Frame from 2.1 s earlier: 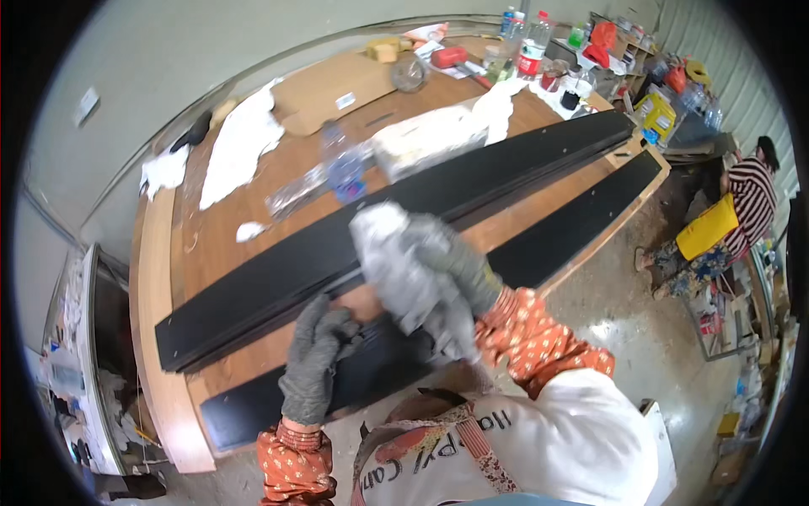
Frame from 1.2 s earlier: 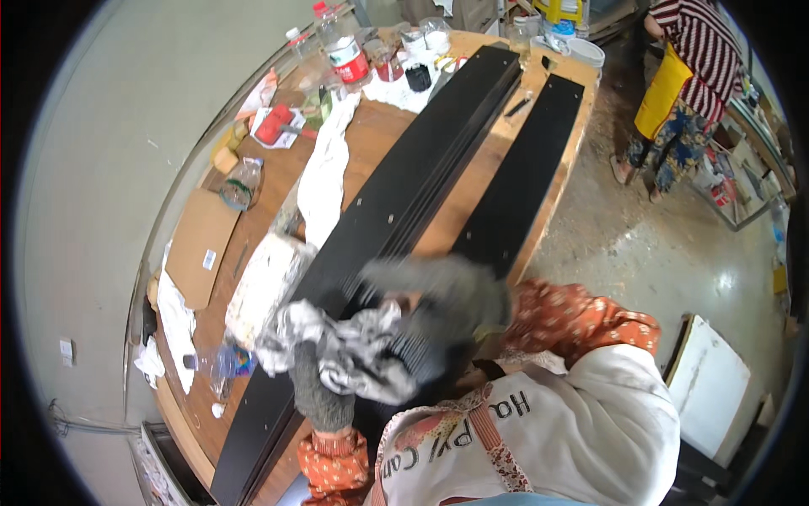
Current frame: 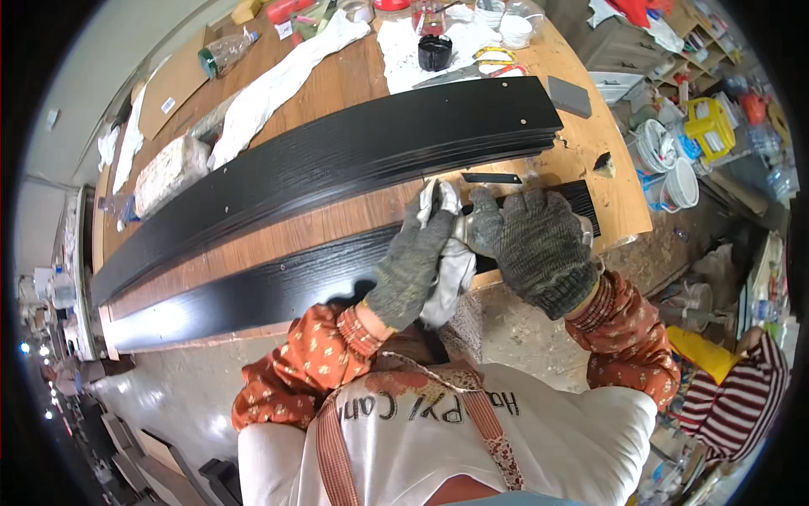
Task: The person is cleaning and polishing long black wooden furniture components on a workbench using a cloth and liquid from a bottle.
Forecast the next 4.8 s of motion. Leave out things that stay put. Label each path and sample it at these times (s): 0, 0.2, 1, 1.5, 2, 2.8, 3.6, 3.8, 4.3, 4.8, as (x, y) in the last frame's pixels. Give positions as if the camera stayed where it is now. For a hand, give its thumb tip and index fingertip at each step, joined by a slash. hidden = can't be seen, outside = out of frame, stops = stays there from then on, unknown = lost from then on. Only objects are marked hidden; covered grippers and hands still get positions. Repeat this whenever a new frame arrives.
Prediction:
grey-white wiping cloth: (445, 253) (470, 224) (217, 326) (146, 341) (153, 345) (127, 344) (117, 352) (118, 341) (113, 342) (125, 333)
small clear bottle of yellowish liquid: (487, 230) (502, 222) hidden hidden hidden hidden hidden hidden hidden hidden
left hand: (437, 218)/(446, 209) (478, 196)/(467, 163) (262, 320)/(232, 292) (155, 340)/(140, 329) (166, 343)/(149, 335) (132, 344)/(123, 340) (118, 349)/(115, 346) (118, 341)/(112, 340) (115, 345)/(111, 343) (131, 334)/(118, 317)
right hand: (496, 226)/(490, 182) (527, 222)/(521, 183) (611, 124)/(631, 113) (270, 305)/(246, 275) (294, 297)/(276, 261) (200, 344)/(166, 316) (223, 334)/(177, 309) (223, 335)/(180, 307) (213, 344)/(178, 311) (170, 344)/(141, 314)

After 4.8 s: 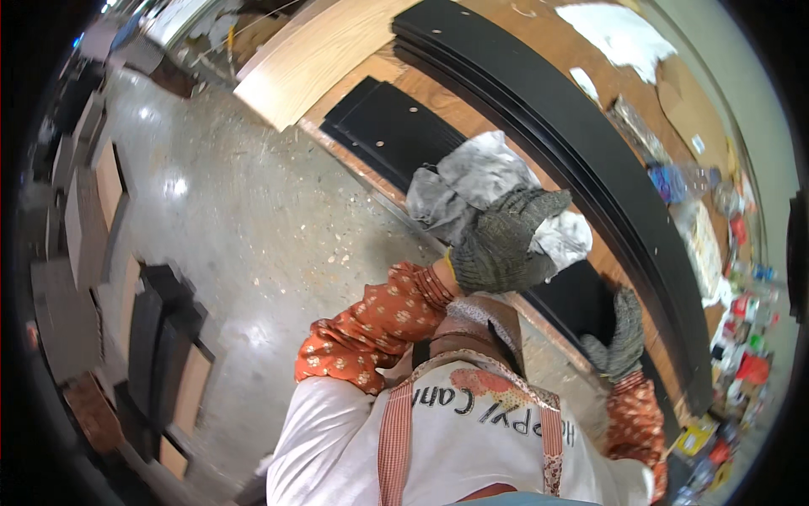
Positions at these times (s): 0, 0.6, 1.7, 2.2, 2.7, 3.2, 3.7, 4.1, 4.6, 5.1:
grey-white wiping cloth: (487, 190) (398, 96) (635, 348) (662, 398) (669, 383) (653, 369) (673, 418) hidden hidden hidden
long black wooden board: (531, 259) (531, 259) (531, 259) (531, 259) (531, 259) (531, 259) (531, 259) (531, 259) (649, 402) (649, 400)
left hand: (553, 255)/(562, 201) (528, 289)/(544, 260) (539, 312)/(586, 286) (570, 338)/(620, 313) (555, 319)/(607, 287) (611, 379)/(654, 357) (624, 396)/(655, 378) (617, 395)/(655, 383) (651, 390)/(652, 376) (659, 388)/(659, 368)
right hand: (578, 338)/(614, 290) (419, 118)/(422, 89) (610, 360)/(630, 359) (648, 395)/(657, 394) (662, 386)/(674, 390) (631, 381)/(652, 374) (657, 421)/(665, 419) (671, 427)/(674, 427) (679, 421)/(681, 422) (681, 426)/(683, 427)

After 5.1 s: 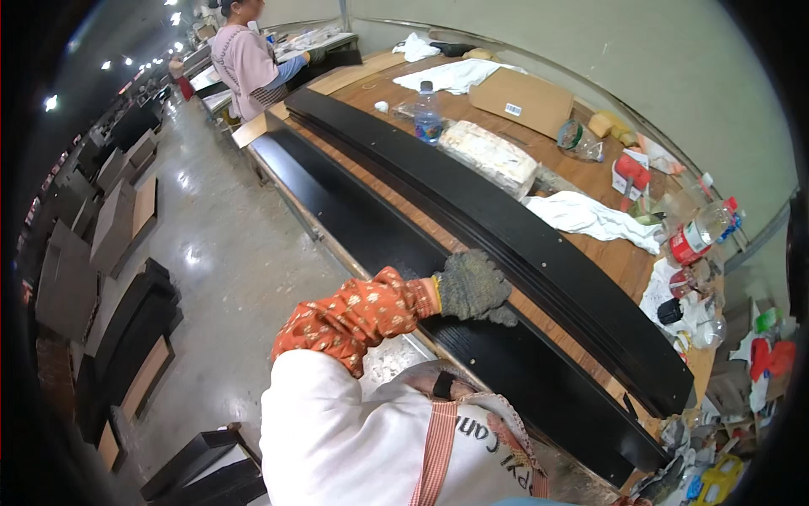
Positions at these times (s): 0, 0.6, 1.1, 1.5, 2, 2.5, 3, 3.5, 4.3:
grey-white wiping cloth: hidden hidden (646, 430) (624, 398) (575, 381) (555, 344) (542, 352) (526, 352) (513, 336)
long black wooden board: (442, 304) (446, 314) (514, 360) (559, 393) (559, 393) (559, 393) (559, 393) (557, 413) (539, 396)
thin black scraper blade: (629, 406) (629, 406) (629, 406) (629, 406) (629, 406) (629, 406) (632, 416) (635, 424) hidden
left hand: (505, 325)/(488, 293) (506, 317)/(486, 299) (472, 362)/(513, 316) (455, 345)/(497, 306) (472, 346)/(506, 325) (531, 356)/(543, 319) (538, 397)/(554, 363) (490, 392)/(543, 369) (479, 380)/(529, 350)
right hand: (670, 461)/(678, 463) (658, 471)/(666, 473) (624, 447)/(631, 442) (605, 405)/(620, 401) (540, 408)/(561, 395) (543, 383)/(562, 356) (617, 400)/(617, 396) (635, 430)/(638, 420) (628, 423)/(630, 408)

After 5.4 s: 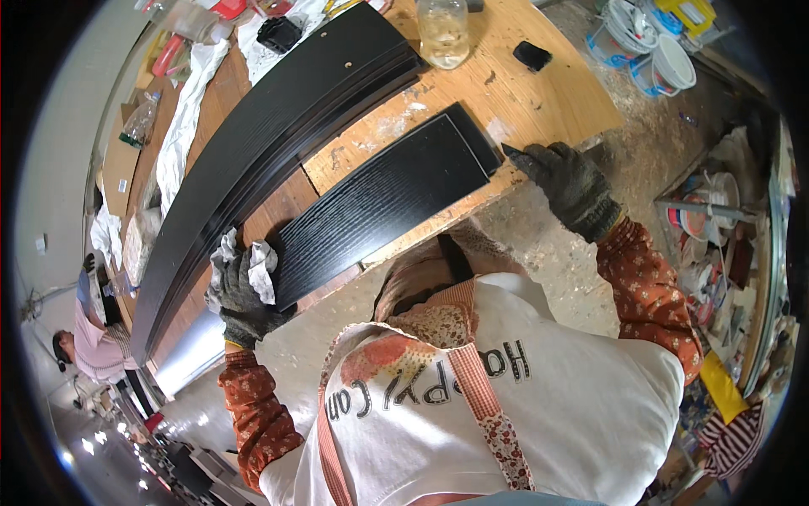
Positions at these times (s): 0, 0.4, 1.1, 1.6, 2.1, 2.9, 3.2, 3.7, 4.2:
grey-white wiping cloth: (247, 268) (246, 268) (244, 268) (241, 270) (236, 271) (313, 375) (272, 337) (328, 226) (328, 228)
thin black scraper blade: (511, 152) (482, 139) hidden hidden (485, 149) hidden hidden hidden hidden
left hand: (285, 300)/(255, 245) (294, 303)/(251, 249) (276, 281)/(252, 253) (260, 278)/(241, 258) (252, 284)/(230, 265) (297, 401)/(279, 393) (271, 349)/(254, 340) (358, 212)/(323, 196) (357, 198)/(325, 179)
right hand: (545, 181)/(516, 147) (499, 162)/(495, 129) (431, 148)/(436, 149) (438, 154)/(449, 148) (485, 176)/(483, 157) (453, 129)/(436, 118) (497, 155)/(460, 140) (479, 161)/(443, 140) (445, 124)/(426, 102)

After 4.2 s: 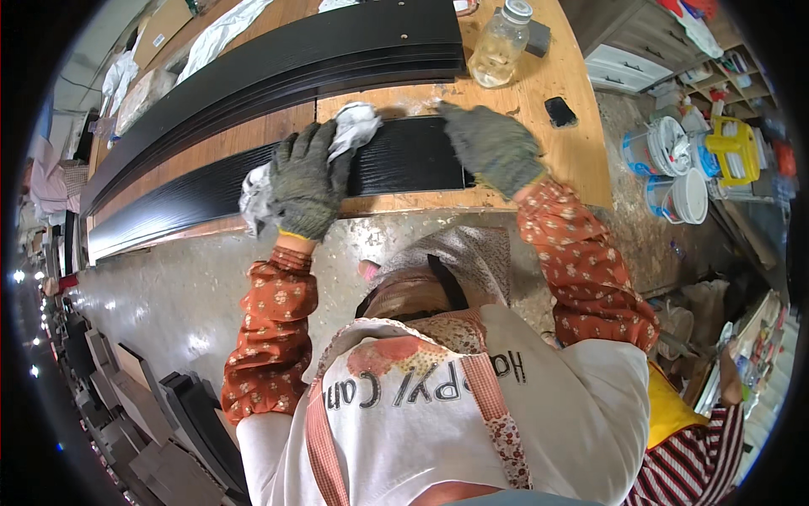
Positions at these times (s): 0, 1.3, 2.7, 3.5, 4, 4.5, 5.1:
grey-white wiping cloth: (310, 164) (316, 152) (306, 260) (333, 165) (359, 163) stops
small clear bottle of yellowish liquid: (499, 46) (499, 46) (513, 126) (504, 135) (516, 141) (518, 176) (488, 120)
thin black scraper blade: hidden (455, 169) hidden hidden hidden (530, 147) (530, 147)
left hand: (348, 152)/(331, 122) (353, 194)/(341, 115) (280, 254)/(296, 237) (329, 201)/(351, 116) (353, 195)/(377, 114) (350, 191)/(373, 114) (355, 185)/(370, 115)
right hand: (457, 130)/(452, 104) (468, 206)/(463, 176) (496, 134)/(521, 74) (505, 165)/(501, 112) (523, 156)/(507, 121) (522, 199)/(510, 152) (505, 138)/(483, 102)

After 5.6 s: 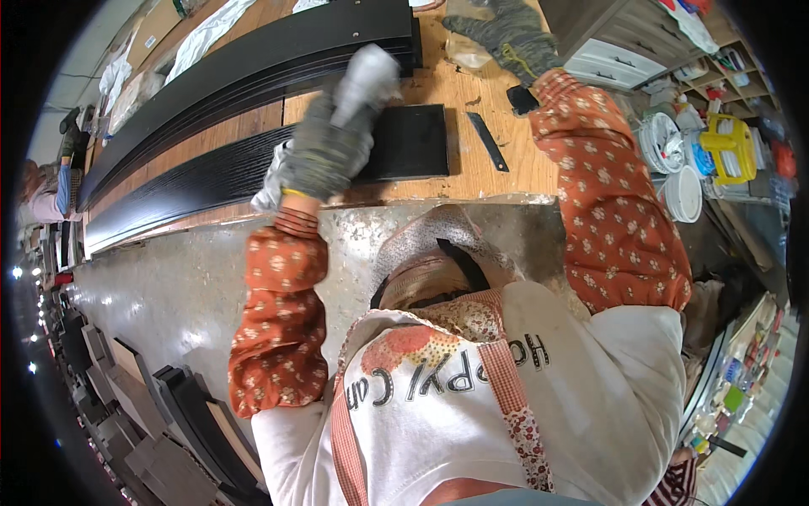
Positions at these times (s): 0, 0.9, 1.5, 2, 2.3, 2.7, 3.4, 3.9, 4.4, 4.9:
grey-white wiping cloth: (354, 101) (459, 160) (446, 158) (456, 219) (428, 152) (455, 206) (469, 178) (322, 154) (288, 146) (304, 165)
left hand: (352, 106)/(338, 88) (381, 185)/(381, 106) (377, 184)/(378, 108) (377, 183)/(376, 106) (377, 184)/(368, 104) (382, 185)/(371, 99) (374, 185)/(353, 104) (279, 202)/(238, 157) (262, 195)/(233, 154) (326, 141)/(281, 112)
right hand: (448, 22)/outside (447, 152)/(452, 125) (427, 161)/(418, 136) (455, 248)/(446, 230) (391, 109)/(378, 91) (461, 234)/(447, 209) (475, 180)/(465, 152) (335, 172)/(321, 134) (283, 180)/(281, 134) (465, 50)/(519, 19)

